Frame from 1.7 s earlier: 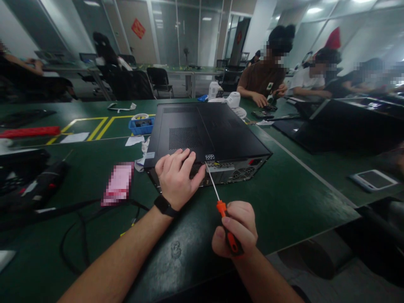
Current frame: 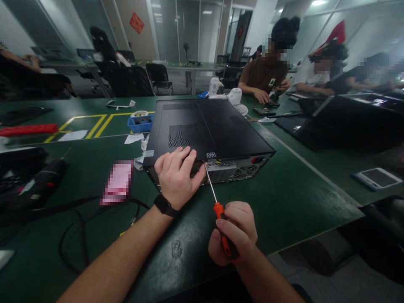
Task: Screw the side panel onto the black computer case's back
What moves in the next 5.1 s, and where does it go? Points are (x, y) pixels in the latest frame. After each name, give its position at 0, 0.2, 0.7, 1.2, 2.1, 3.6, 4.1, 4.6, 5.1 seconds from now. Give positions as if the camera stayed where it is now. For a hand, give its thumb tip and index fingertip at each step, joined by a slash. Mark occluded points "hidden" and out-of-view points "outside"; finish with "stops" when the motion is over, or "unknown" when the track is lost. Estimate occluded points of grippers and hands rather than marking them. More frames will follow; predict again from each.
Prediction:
orange and black screwdriver: (219, 210) (217, 210) (215, 210) (222, 208) (227, 207) (227, 206) (228, 207) stops
right hand: (219, 229)/(217, 226) (217, 229)/(214, 224) (218, 233)/(209, 220) (226, 226)/(225, 215) (232, 219)/(234, 215) (231, 218)/(234, 212) (234, 219)/(235, 211) (235, 218)/(238, 213) (241, 218)/(242, 212)

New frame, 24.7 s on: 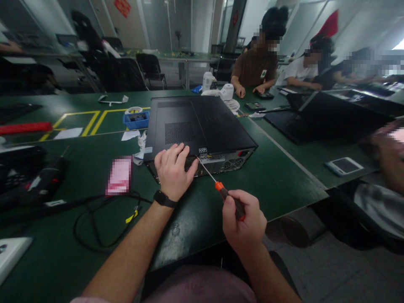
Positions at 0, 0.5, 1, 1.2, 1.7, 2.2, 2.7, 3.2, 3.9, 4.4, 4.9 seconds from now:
right hand: (229, 198)/(229, 194) (229, 198)/(229, 193) (227, 201)/(229, 195) (228, 199)/(228, 192) (226, 202)/(229, 194) (225, 203)/(227, 195) (226, 202)/(228, 193) (227, 199)/(228, 193) (228, 191)/(226, 189) (231, 180)/(228, 182) (224, 196)/(224, 191)

